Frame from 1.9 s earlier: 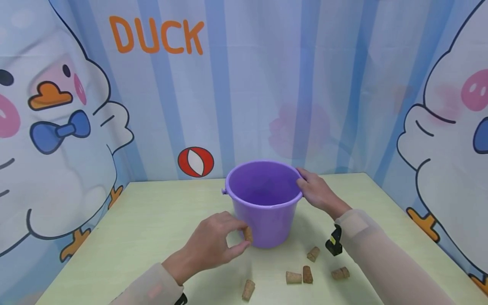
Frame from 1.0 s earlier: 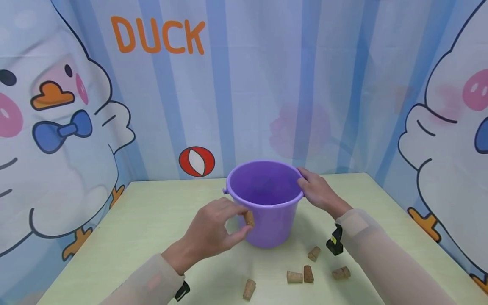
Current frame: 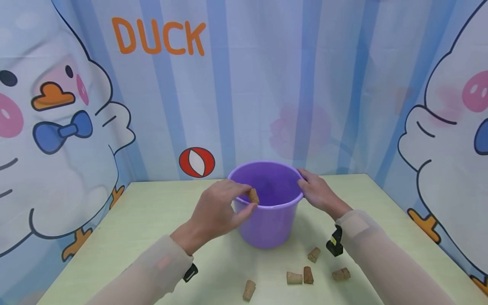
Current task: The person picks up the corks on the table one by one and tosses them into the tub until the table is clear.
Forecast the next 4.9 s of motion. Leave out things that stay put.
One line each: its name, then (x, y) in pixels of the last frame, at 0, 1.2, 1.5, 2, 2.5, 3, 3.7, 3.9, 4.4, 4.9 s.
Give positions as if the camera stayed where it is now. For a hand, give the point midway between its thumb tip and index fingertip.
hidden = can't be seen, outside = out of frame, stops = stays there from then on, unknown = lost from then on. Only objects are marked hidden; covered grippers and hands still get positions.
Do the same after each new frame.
left hand: (251, 198) (256, 195) (257, 191) (253, 192) (250, 197) (249, 205) (248, 215) (247, 218) (245, 228) (243, 238)

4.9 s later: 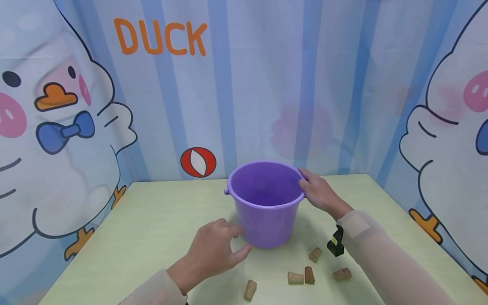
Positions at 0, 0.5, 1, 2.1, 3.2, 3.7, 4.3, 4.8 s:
light tan cork: (250, 290) (250, 290) (250, 290) (250, 290) (251, 288) (252, 282) (252, 272) (254, 260)
left hand: (245, 238) (248, 245) (249, 255) (248, 274) (248, 281) (247, 273) (249, 268) (252, 258)

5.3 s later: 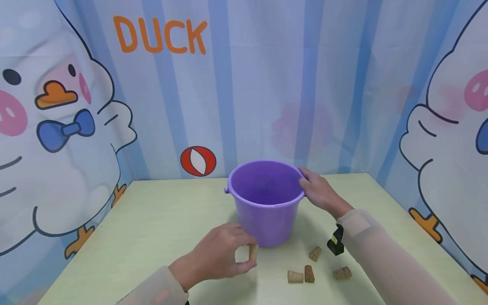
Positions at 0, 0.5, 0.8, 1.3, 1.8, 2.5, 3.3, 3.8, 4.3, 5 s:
light tan cork: (253, 252) (254, 246) (255, 240) (255, 235) (254, 225) (254, 215) (255, 204) (255, 196) (256, 192) (257, 189)
left hand: (254, 248) (254, 243) (255, 237) (257, 230) (255, 223) (253, 214) (254, 205) (253, 197) (254, 193) (255, 192)

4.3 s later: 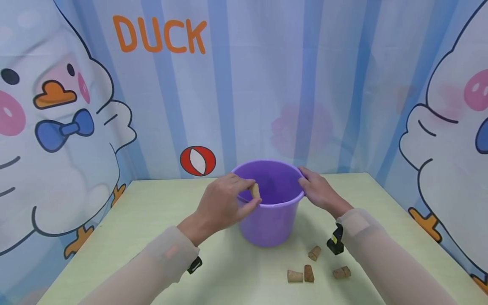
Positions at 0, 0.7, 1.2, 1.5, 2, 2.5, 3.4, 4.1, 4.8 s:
left hand: (254, 193) (255, 192) (257, 191) (256, 188) (249, 182) (244, 175) (233, 166) (236, 168) (236, 171)

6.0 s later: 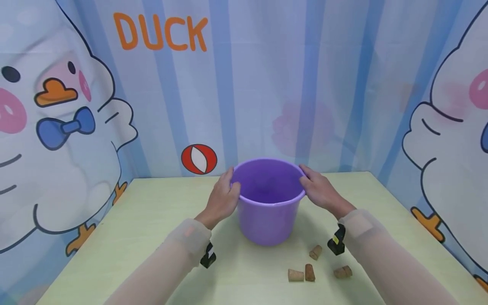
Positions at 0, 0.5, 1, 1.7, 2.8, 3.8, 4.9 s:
right hand: (295, 167) (295, 166) (298, 165) (301, 173) (302, 198) (290, 226) (287, 258)

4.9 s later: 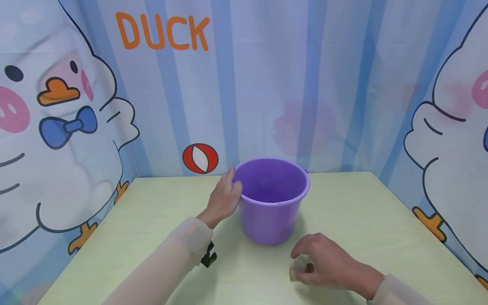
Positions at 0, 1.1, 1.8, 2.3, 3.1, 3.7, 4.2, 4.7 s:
pale tapered cork: (296, 274) (296, 273) (295, 266) (295, 254) (295, 238) (296, 225) (296, 215) (296, 204)
right hand: (288, 257) (291, 267) (290, 259) (290, 250) (288, 236) (290, 225) (289, 213) (289, 203)

